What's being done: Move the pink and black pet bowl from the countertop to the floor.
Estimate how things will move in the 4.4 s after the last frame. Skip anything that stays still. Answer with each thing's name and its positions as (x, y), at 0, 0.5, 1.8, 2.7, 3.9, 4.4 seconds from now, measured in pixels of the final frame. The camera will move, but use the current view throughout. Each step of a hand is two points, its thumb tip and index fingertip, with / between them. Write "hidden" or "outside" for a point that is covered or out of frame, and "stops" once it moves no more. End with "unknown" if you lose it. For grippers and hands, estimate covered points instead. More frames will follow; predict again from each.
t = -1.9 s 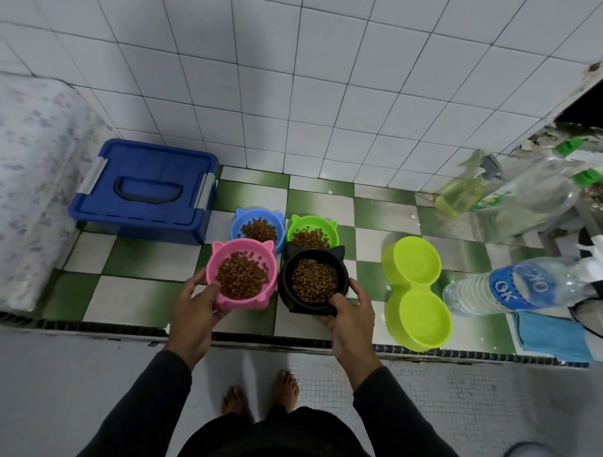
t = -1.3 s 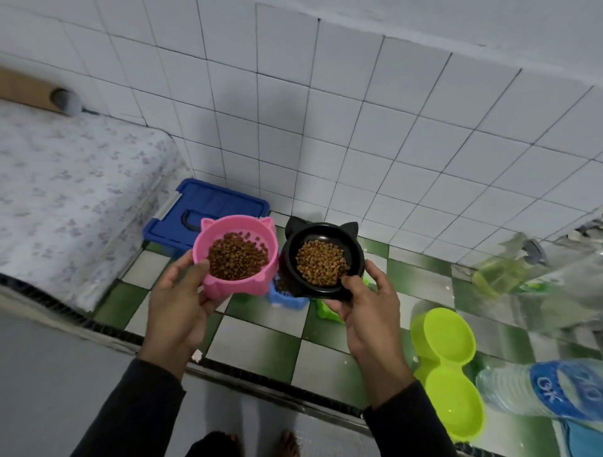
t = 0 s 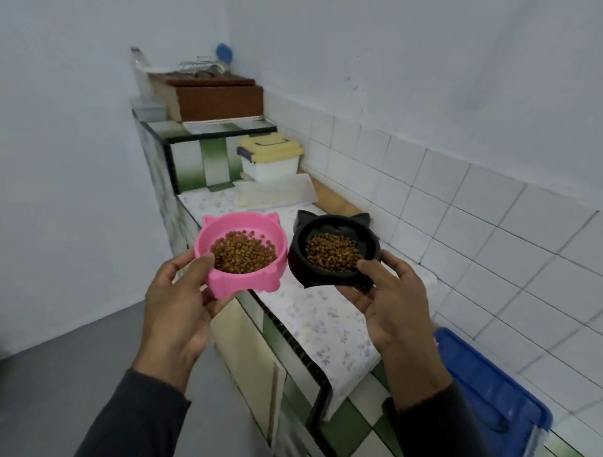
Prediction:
pink cat-ear pet bowl: (242, 252) (99, 219) outside (57, 221) (106, 306) (113, 310)
black cat-ear pet bowl: (334, 250) (192, 211) (72, 191) (108, 234) (145, 307) (148, 311)
left hand: (212, 256)/(204, 248) (71, 235)/(63, 233) outside (55, 257)/(46, 254) (104, 329)/(97, 328) (111, 332)/(103, 331)
right hand: (358, 262)/(372, 249) (210, 217)/(223, 207) (85, 196)/(97, 184) (119, 240)/(126, 230) (154, 312)/(159, 302) (158, 315)/(159, 305)

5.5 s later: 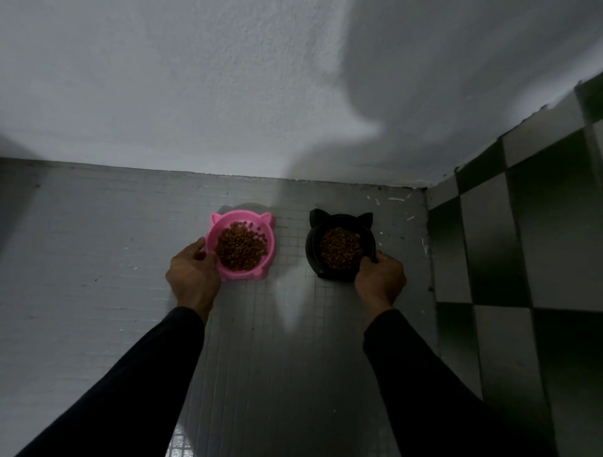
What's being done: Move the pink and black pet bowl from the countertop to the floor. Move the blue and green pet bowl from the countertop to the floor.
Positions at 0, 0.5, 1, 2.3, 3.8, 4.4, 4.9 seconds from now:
left hand: (217, 246)/(211, 239) (226, 255)/(217, 251) (224, 302)/(204, 280) unknown
right hand: (370, 261)/(369, 256) (359, 263)/(366, 258) (355, 299)/(362, 286) unknown

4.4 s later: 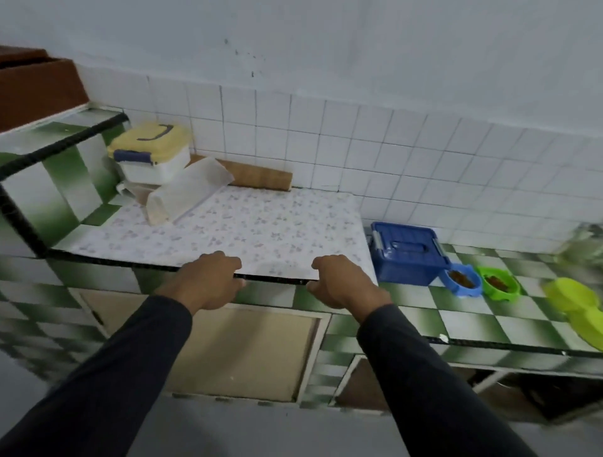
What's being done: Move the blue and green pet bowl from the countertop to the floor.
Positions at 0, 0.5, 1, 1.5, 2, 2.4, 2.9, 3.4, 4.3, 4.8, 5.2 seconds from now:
left hand: (245, 277)/(238, 266) (375, 291)/(368, 280) (457, 293)/(453, 281) (495, 280)/(487, 276) (516, 278)/(509, 277) (524, 269)/(513, 267) (500, 266)/(488, 258) (475, 276)/(465, 268) (456, 286)/(450, 281) (454, 282)/(444, 280) (459, 278)/(451, 270)
right hand: (310, 282)/(316, 269) (442, 318)/(448, 307) (524, 334)/(529, 332) (550, 315)/(558, 313) (568, 305)/(574, 304) (572, 287)/(571, 283) (540, 276)/(536, 274) (519, 280)/(514, 276) (517, 291)/(518, 284) (515, 290)/(516, 287) (517, 284)/(516, 280)

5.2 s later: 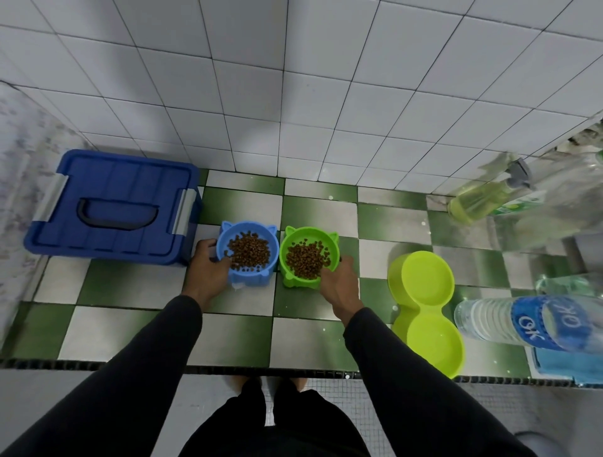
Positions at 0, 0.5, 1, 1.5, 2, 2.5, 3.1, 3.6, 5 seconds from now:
blue cat-ear pet bowl: (248, 252) (248, 225) (228, 176) (161, 166) outside outside hidden hidden outside
green cat-ear pet bowl: (309, 256) (322, 229) (327, 177) (293, 147) (106, 123) outside outside hidden outside
left hand: (229, 259)/(223, 244) (224, 234)/(217, 215) (195, 181)/(183, 162) (103, 182)/(85, 157) outside unknown
right hand: (323, 272)/(329, 262) (343, 244)/(351, 228) (355, 194)/(366, 178) (334, 157)/(340, 136) (130, 123)/(143, 102) outside unknown

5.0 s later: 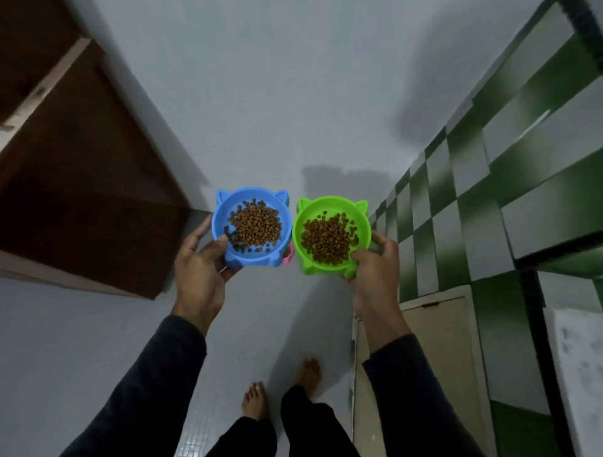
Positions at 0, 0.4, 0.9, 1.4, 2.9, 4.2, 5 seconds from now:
blue cat-ear pet bowl: (253, 226) (270, 228) (278, 252) (279, 271) (278, 282) stops
green cat-ear pet bowl: (332, 236) (328, 236) (316, 257) (310, 277) (316, 287) stops
left hand: (228, 240)/(217, 219) (254, 239)/(244, 226) (268, 259)/(262, 248) (271, 276)/(266, 268) (268, 283)/(268, 277) (273, 292)/(266, 287) (278, 291)/(272, 283)
right hand: (353, 256)/(368, 230) (341, 250)/(354, 232) (325, 266)/(334, 254) (317, 283)/(323, 275) (326, 291)/(324, 292) (317, 295)/(326, 291) (322, 295)/(324, 294)

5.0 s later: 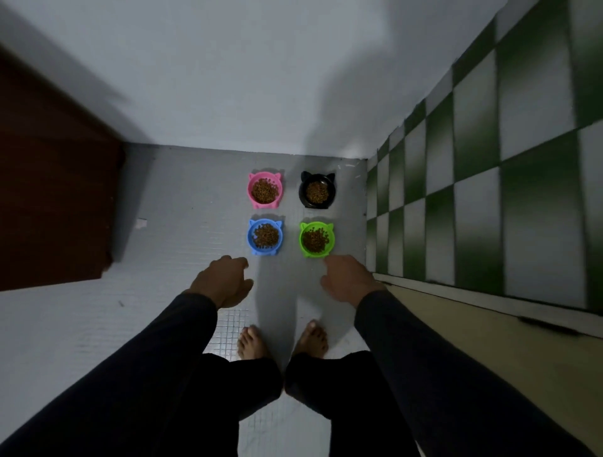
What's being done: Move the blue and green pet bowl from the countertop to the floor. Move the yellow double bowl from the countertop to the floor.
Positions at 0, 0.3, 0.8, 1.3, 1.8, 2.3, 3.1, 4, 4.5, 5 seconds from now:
left hand: (252, 278)/(244, 262) (239, 270)/(226, 242) (233, 205)/(198, 124) unknown
right hand: (323, 276)/(326, 271) (354, 270)/(353, 266) (524, 197)/(499, 151) unknown

